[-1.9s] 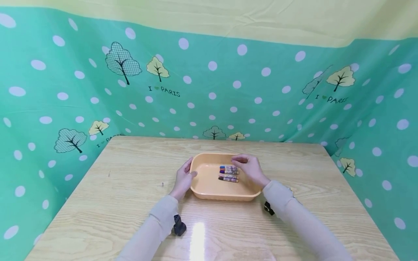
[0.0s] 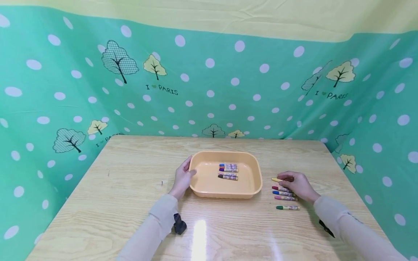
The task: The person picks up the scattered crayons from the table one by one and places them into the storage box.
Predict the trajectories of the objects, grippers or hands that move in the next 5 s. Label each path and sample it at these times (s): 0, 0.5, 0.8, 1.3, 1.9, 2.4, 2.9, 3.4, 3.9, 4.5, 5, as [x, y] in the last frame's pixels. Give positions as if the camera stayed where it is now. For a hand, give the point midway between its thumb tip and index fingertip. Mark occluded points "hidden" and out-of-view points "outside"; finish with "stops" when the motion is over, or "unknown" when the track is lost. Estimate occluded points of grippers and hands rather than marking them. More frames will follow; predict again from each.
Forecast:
yellow crayon: [280, 181] [280, 178] [275, 166] [243, 163] [229, 173] [229, 187] hidden hidden hidden hidden hidden
right hand: [278, 180] [277, 177] [273, 166] [241, 164] [225, 174] [224, 175] [224, 170] [245, 163] [277, 177] [280, 186] [280, 187]

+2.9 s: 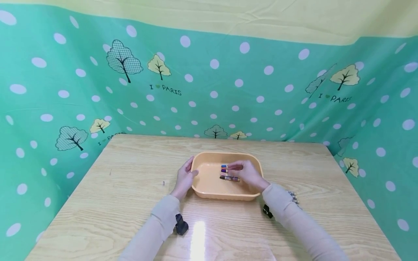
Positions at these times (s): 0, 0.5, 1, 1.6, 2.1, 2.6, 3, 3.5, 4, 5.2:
red crayon: [283, 190] [283, 190] [283, 190] [283, 190] [283, 189] [283, 177] [269, 169] [246, 170] [234, 172] [229, 192]
right hand: [226, 171] [247, 165] [279, 179] [282, 188] [282, 189] [282, 178] [268, 170] [246, 171] [232, 172] [227, 174]

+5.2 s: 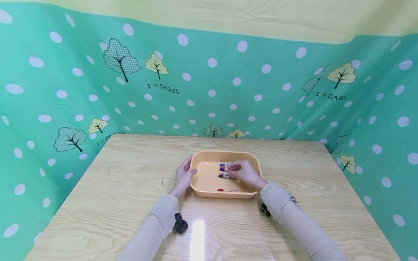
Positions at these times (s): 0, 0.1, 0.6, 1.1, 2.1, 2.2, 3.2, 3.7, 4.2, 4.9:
blue crayon: [282, 194] [282, 194] [282, 194] [282, 194] [282, 194] [283, 193] [283, 189] [279, 174] [253, 169] [231, 175]
right hand: [225, 173] [225, 171] [233, 166] [264, 166] [282, 190] [283, 190] [281, 190] [278, 175] [252, 169] [227, 176]

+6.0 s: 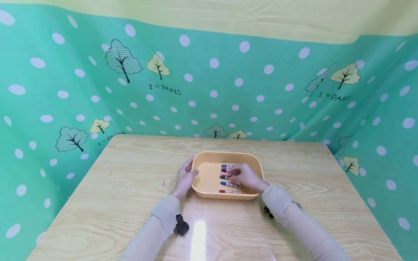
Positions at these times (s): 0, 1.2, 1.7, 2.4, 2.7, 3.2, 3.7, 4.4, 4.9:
pink crayon: [288, 200] [288, 200] [288, 200] [288, 201] [288, 200] [287, 191] [272, 174] [239, 175] [231, 179]
right hand: [226, 178] [257, 172] [279, 186] [286, 199] [287, 200] [286, 192] [270, 175] [236, 176] [227, 180]

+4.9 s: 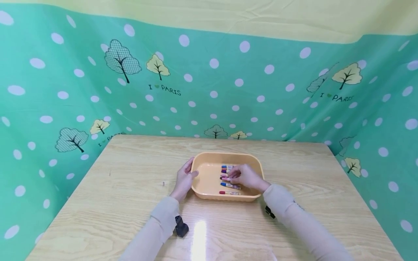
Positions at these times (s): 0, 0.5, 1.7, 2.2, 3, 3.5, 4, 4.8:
green crayon: [290, 211] [290, 211] [290, 211] [290, 211] [290, 211] [289, 208] [282, 182] [238, 169]
right hand: [227, 180] [226, 181] [259, 180] [282, 199] [287, 210] [287, 207] [281, 183] [238, 170]

